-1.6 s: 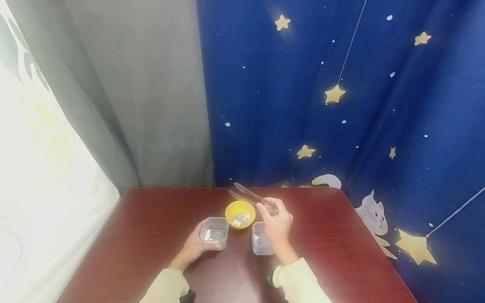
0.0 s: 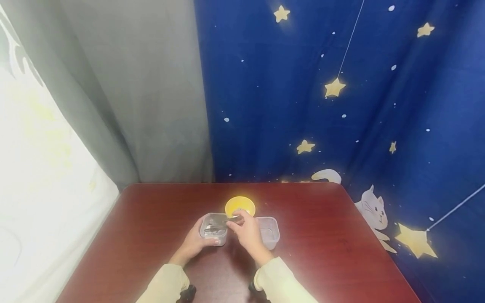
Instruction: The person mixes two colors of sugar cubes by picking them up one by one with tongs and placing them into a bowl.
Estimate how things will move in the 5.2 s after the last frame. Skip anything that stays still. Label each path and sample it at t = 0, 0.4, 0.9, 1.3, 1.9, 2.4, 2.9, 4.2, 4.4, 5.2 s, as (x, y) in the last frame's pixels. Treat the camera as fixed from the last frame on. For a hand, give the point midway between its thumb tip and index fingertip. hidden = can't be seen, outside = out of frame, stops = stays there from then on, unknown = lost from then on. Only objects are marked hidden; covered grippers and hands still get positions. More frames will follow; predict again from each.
metal tongs: (226, 223) (225, 223) (226, 223) (226, 222) (226, 224) (228, 217) (233, 209) (249, 181) (252, 179) (253, 183)
white sugar cube: hidden hidden hidden hidden hidden (210, 219) (213, 208) (227, 172) (231, 168) hidden
right hand: (225, 219) (224, 220) (225, 222) (227, 221) (223, 222) (229, 217) (236, 209) (258, 186) (261, 183) (262, 187)

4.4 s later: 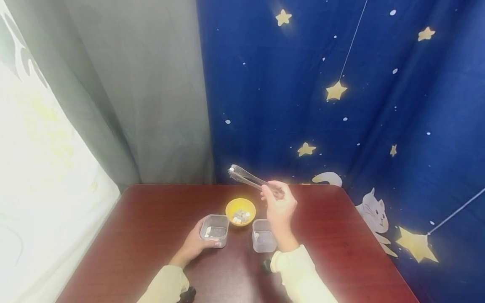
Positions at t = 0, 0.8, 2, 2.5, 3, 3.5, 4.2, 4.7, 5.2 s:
metal tongs: (253, 180) (254, 185) (229, 221) (227, 226) (226, 227) (226, 226) (229, 219) (234, 209) (240, 193)
white sugar cube: hidden hidden hidden hidden hidden (208, 233) (209, 221) (214, 206) (218, 185)
right hand: (262, 185) (263, 189) (231, 217) (226, 223) (225, 223) (226, 222) (232, 217) (241, 208) (249, 196)

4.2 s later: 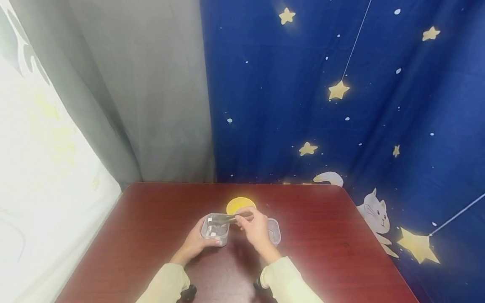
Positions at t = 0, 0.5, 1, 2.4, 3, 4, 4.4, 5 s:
metal tongs: (230, 218) (235, 208) (242, 192) (255, 182) (242, 197) (229, 220) (228, 222) (226, 224)
white sugar cube: (210, 220) (215, 204) (220, 184) (245, 207) stops
right hand: (233, 215) (242, 207) (251, 194) (263, 187) (248, 197) (230, 215) (227, 218) (225, 221)

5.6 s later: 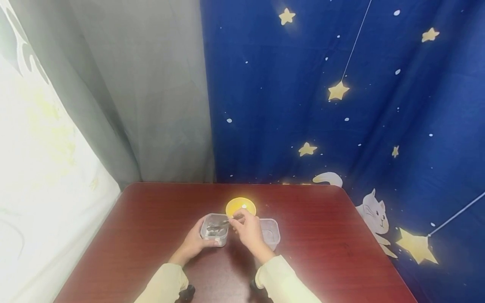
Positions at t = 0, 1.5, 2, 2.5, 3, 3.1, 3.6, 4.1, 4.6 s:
metal tongs: (226, 223) (232, 199) (237, 190) (243, 178) (251, 175) (253, 175) (251, 182) (240, 196) (230, 214)
gray sugar cube: hidden (211, 198) (216, 186) (221, 172) (229, 166) (231, 165) hidden hidden hidden
right hand: (226, 220) (237, 200) (243, 191) (251, 180) (259, 177) (261, 177) (259, 184) (246, 194) (234, 209)

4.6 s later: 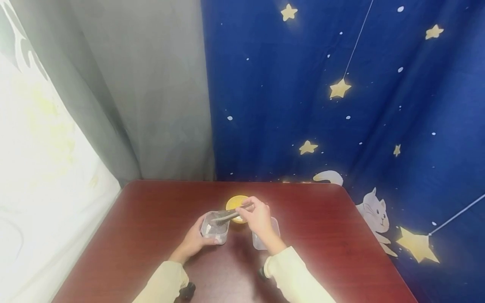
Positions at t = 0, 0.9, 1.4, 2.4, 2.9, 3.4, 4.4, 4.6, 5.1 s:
metal tongs: (231, 214) (227, 222) (228, 220) (228, 222) (228, 221) (231, 216) (239, 193) (242, 189) (250, 182)
gray sugar cube: hidden hidden hidden hidden hidden (214, 224) (220, 190) (223, 186) (230, 176)
right hand: (234, 208) (225, 217) (226, 215) (226, 217) (228, 215) (232, 211) (244, 194) (247, 191) (256, 186)

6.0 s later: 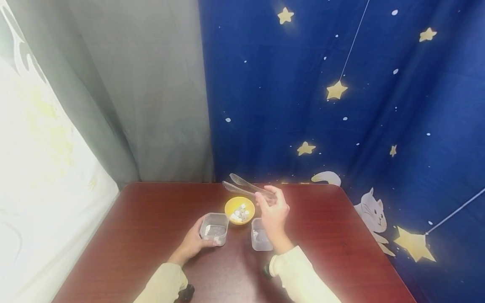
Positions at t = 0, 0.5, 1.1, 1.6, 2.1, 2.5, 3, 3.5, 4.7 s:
metal tongs: (249, 189) (236, 209) (228, 222) (226, 225) (226, 224) (225, 227) (226, 224) (229, 218) (245, 182)
gray sugar cube: hidden hidden hidden hidden hidden hidden hidden (211, 223) (225, 179)
right hand: (257, 191) (241, 207) (230, 217) (224, 222) (225, 221) (223, 223) (226, 220) (230, 214) (253, 182)

